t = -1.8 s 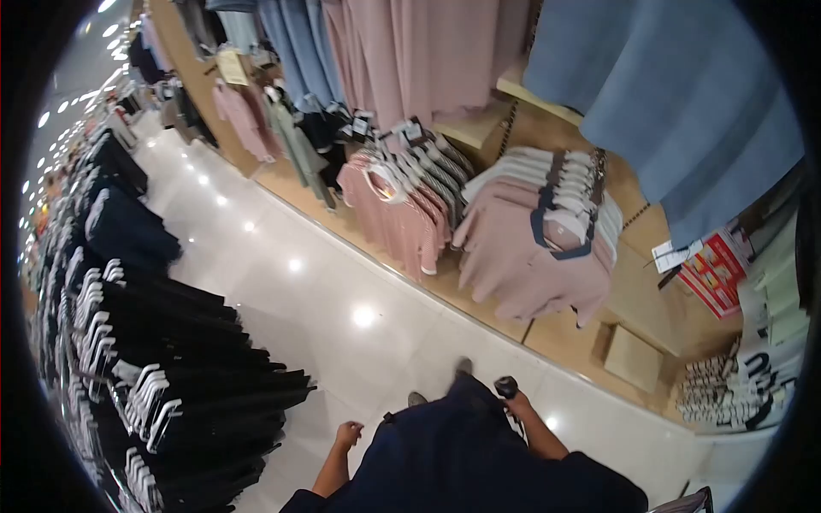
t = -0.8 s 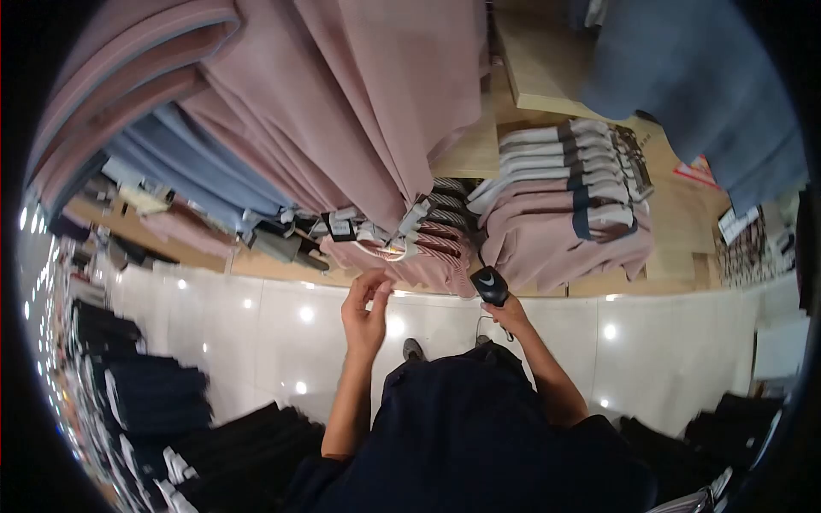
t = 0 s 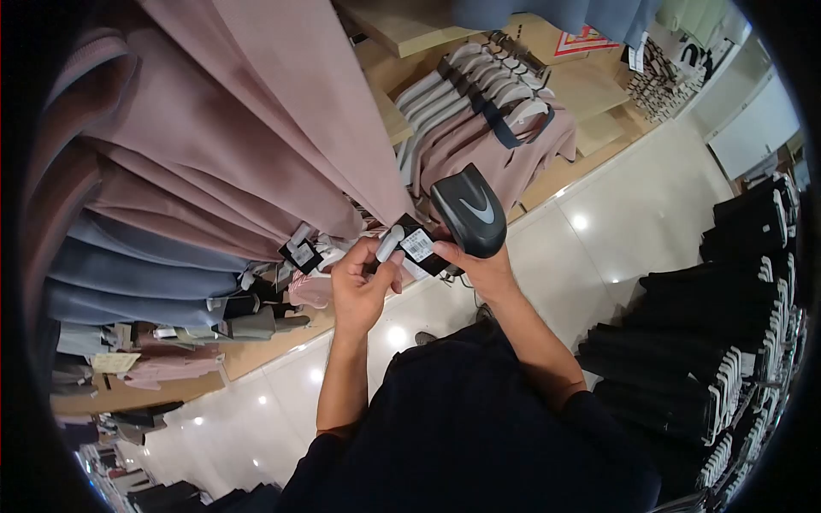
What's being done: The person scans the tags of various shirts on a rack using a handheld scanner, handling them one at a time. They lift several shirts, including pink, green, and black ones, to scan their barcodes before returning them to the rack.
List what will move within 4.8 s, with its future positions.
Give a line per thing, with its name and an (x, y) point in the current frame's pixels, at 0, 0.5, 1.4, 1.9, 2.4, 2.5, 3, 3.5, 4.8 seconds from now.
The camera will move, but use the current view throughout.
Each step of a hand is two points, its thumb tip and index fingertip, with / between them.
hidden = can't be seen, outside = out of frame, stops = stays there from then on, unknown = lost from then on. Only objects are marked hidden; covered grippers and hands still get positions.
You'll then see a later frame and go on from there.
black handheld barcode scanner: (470, 212) (451, 223) (456, 242) (486, 199) (602, 111) (623, 107) (607, 110) (562, 109) (390, 293)
pink polo shirt: (301, 96) (300, 106) (288, 107) (290, 84) outside outside outside outside (205, 114)
pink polo shirt: (218, 128) (218, 128) (218, 128) (218, 128) (218, 128) (191, 52) (167, 21) (260, 97) (258, 154)
left hand: (397, 255)/(395, 258) (419, 265)/(413, 241) (379, 232)/(370, 207) (428, 217)/(410, 184) (405, 230)/(368, 214) (359, 229)/(314, 224) (361, 235)/(338, 231) (358, 241)/(364, 224) (316, 290)/(322, 258)
right hand: (436, 249)/(443, 215) (438, 266)/(433, 233) (463, 278)/(459, 271) (471, 236)/(470, 216) (560, 116)/(567, 106) (589, 108)/(595, 98) (574, 118)/(586, 102) (534, 130)/(539, 111) (364, 317)/(370, 308)

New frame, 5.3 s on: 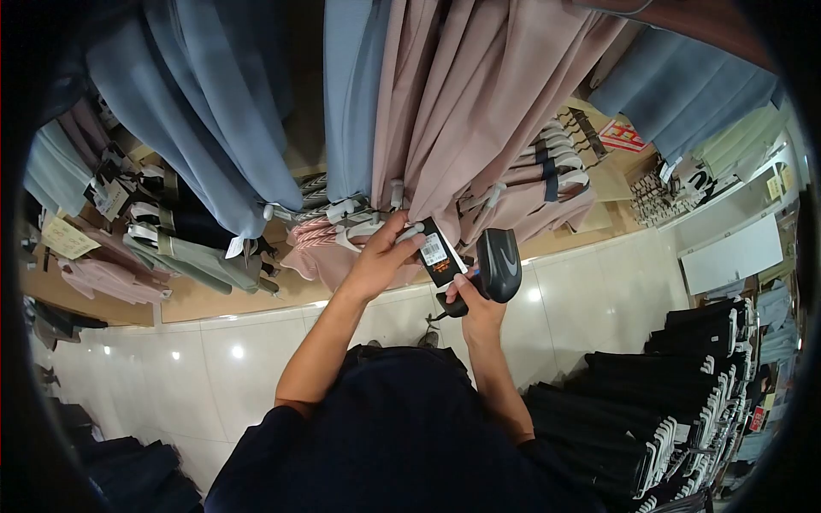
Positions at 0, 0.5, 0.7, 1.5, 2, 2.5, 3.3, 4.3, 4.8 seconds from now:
black handheld barcode scanner: (498, 264) (448, 288) (492, 278) (575, 276) (481, 311) (476, 309) (504, 285) (554, 248) (538, 247)
pink polo shirt: (488, 109) (498, 96) (507, 85) (562, 119) (529, 100) hidden hidden hidden hidden
pink polo shirt: (440, 90) (440, 90) (440, 90) (454, 88) (448, 97) (483, 103) (472, 107) hidden hidden
pink polo shirt: (399, 96) (399, 96) (399, 96) (399, 96) (399, 96) (399, 96) (455, 120) (578, 123) (438, 97)
blue polo shirt: (351, 96) (351, 96) (351, 96) (351, 96) (351, 96) (351, 96) (351, 96) (351, 96) (394, 71)
left hand: (418, 238)/(421, 219) (420, 237)/(423, 217) (431, 253)/(435, 226) (434, 198)/(420, 176) (425, 221)/(435, 215) (447, 254)/(441, 229) (434, 245)/(435, 230) (527, 288)/(533, 259) (403, 205)/(384, 190)
right hand: (458, 279)/(470, 270) (429, 313)/(436, 299) (459, 295)/(466, 292) (541, 278)/(556, 269) (457, 338)/(464, 323) (449, 330)/(454, 323) (490, 311)/(490, 308) (526, 261)/(537, 245) (510, 255)/(520, 246)

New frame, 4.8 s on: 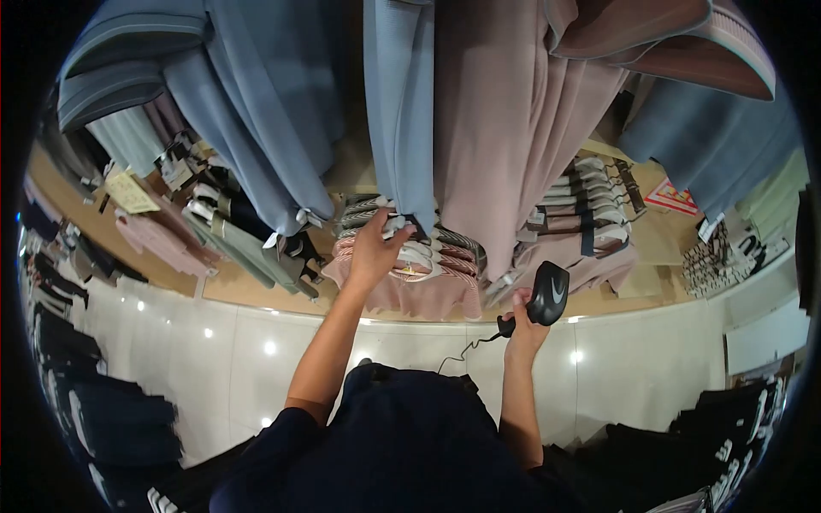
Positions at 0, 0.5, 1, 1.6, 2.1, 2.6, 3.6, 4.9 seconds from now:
black handheld barcode scanner: (548, 294) (390, 316) (407, 316) (459, 293) (367, 275) (373, 288) (334, 292) (272, 311)
blue polo shirt: (400, 109) (389, 113) (402, 108) (437, 108) (396, 123) stops
blue polo shirt: (276, 115) (276, 115) (276, 115) (296, 106) (278, 139) (302, 163) (298, 127) (298, 127)
blue polo shirt: (218, 135) (218, 135) (218, 135) (218, 135) (218, 135) (218, 135) (218, 135) (196, 139)
left hand: (415, 230)/(402, 215) (352, 247)/(364, 226) (339, 267)/(353, 246) (317, 215)/(309, 194) (323, 256)/(335, 248) (325, 292)/(331, 266) (294, 296)/(287, 279) (232, 272)/(236, 251)
right hand: (517, 298)/(529, 290) (361, 330)/(379, 316) (375, 317)/(392, 308) (424, 296)/(441, 291) (338, 300)/(359, 272) (347, 309)/(352, 294) (313, 307)/(328, 280) (251, 316)/(260, 313)

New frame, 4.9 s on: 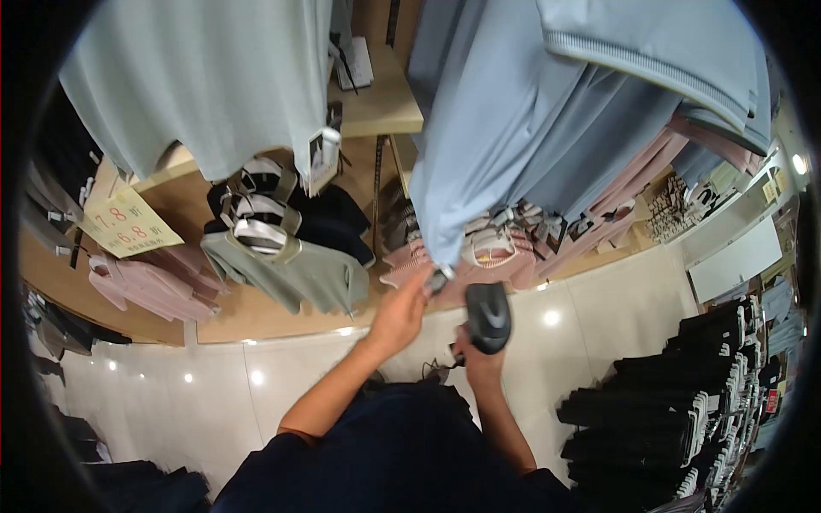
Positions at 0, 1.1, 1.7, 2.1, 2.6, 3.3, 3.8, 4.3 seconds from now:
black handheld barcode scanner: (488, 317) (475, 292) (493, 279) (539, 276) (554, 279) (542, 283) (545, 284) (550, 282)
blue polo shirt: (545, 141) (545, 141) (545, 141) (545, 141) (545, 141) (545, 141) (545, 80) (535, 86)
blue polo shirt: (488, 122) (470, 119) (362, 83) (451, 108) (510, 106) (432, 117) (487, 77) (481, 60)
left hand: (424, 292)/(431, 266) (437, 279)/(435, 266) (408, 260)/(409, 262) (510, 260)/(505, 268) (539, 253)/(526, 220) (446, 224)/(435, 213) (523, 162)/(522, 142) (537, 166)/(517, 150)
right hand: (454, 334)/(463, 326) (450, 310)/(466, 287) (482, 296)/(484, 288) (534, 292)/(534, 282) (549, 294)/(547, 292) (536, 298)/(535, 299) (541, 299)/(540, 298) (545, 296)/(545, 298)

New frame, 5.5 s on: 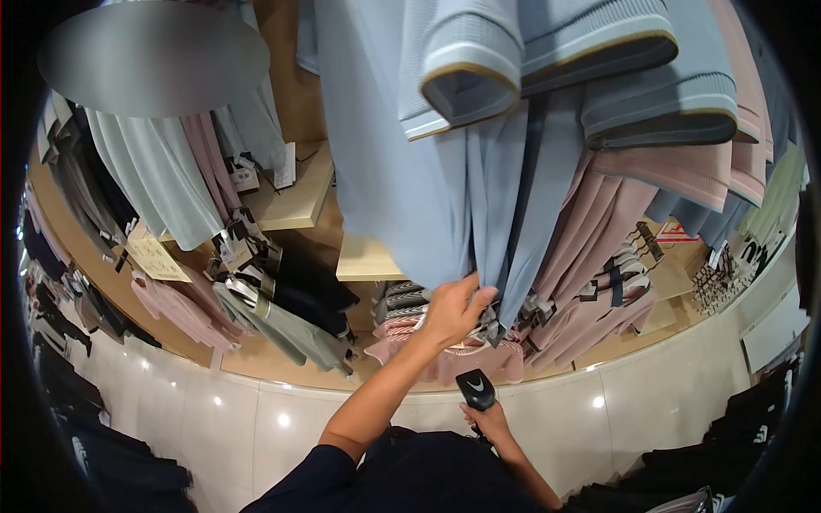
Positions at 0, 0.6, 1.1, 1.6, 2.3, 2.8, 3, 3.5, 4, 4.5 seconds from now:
black handheld barcode scanner: (476, 389) (486, 393) (499, 393) (486, 390) (463, 388) (450, 386) (417, 382) (335, 391) (275, 319) (285, 341)
blue polo shirt: (494, 192) (359, 183) (376, 148) (457, 158) (483, 209) (483, 209) (483, 209) hidden hidden hidden
blue polo shirt: (398, 167) (291, 191) (305, 187) (305, 187) (394, 188) (385, 159) stops
pale green shirt: (154, 173) (154, 173) (154, 173) (154, 173) (154, 173) (154, 173) (154, 173) (154, 173) (122, 206) (113, 228)
left hand: (493, 286)/(488, 285) (389, 294)/(352, 268) (352, 290)/(335, 275) (498, 276)/(503, 258) (457, 328)/(456, 289) (311, 361)/(313, 366) (251, 314)/(247, 309) (216, 274)/(211, 268) (225, 291)/(225, 295) (230, 310)/(228, 303)
right hand: (461, 407)/(468, 410) (470, 409)/(474, 412) (482, 406)/(485, 410) (471, 407)/(475, 410) (451, 407)/(455, 408) (435, 400)/(439, 402) (401, 395)/(405, 399) (317, 400)/(327, 404) (250, 324)/(266, 307) (263, 362)/(275, 338)

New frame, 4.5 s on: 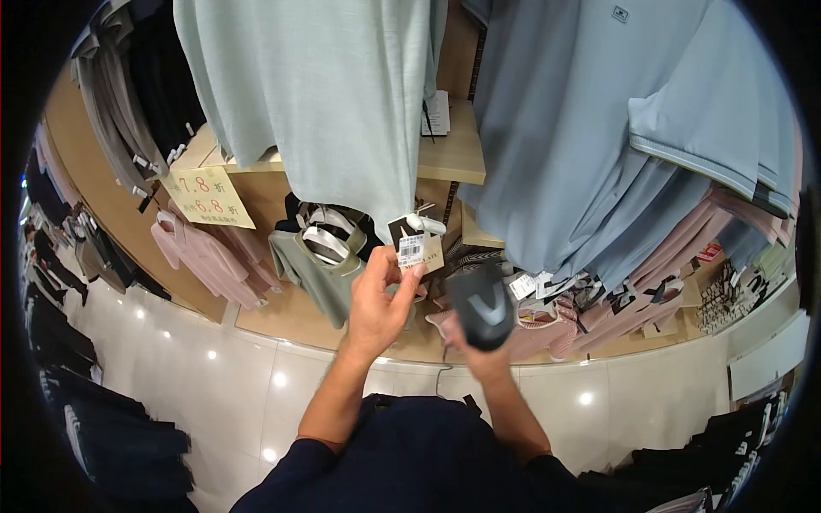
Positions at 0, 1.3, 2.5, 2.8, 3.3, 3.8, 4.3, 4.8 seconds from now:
black handheld barcode scanner: (481, 305) (430, 204) (442, 245) (431, 201) (412, 219) (405, 235) (469, 113) (431, 91)
pale green shirt: (314, 103) (253, 52) (251, 55) (204, 50) (269, 52) (262, 28) (158, 52) (230, 30)
dusty pink shirt: hidden (383, 74) (340, 87) (263, 77) (367, 76) (356, 54) (207, 43) (293, 38)
dusty pink shirt: hidden hidden (392, 79) (392, 79) (390, 81) (374, 76) (255, 38) (311, 59)
pale green shirt: (428, 43) (428, 43) (428, 43) (428, 43) (428, 43) (428, 43) (428, 43) (379, 28)
left hand: (419, 267)/(412, 258) (291, 235)/(281, 204) (291, 215)/(288, 220) (259, 220)/(252, 199) (360, 217)/(353, 204) (329, 202)/(326, 198) (240, 208)/(227, 186) (311, 210)/(299, 173)
right hand: (446, 331)/(460, 302) (395, 208)/(415, 197) (406, 262)/(420, 253) (403, 208)/(422, 196) (375, 232)/(385, 221) (380, 249)/(391, 236) (430, 132)/(444, 134) (396, 117)/(404, 119)

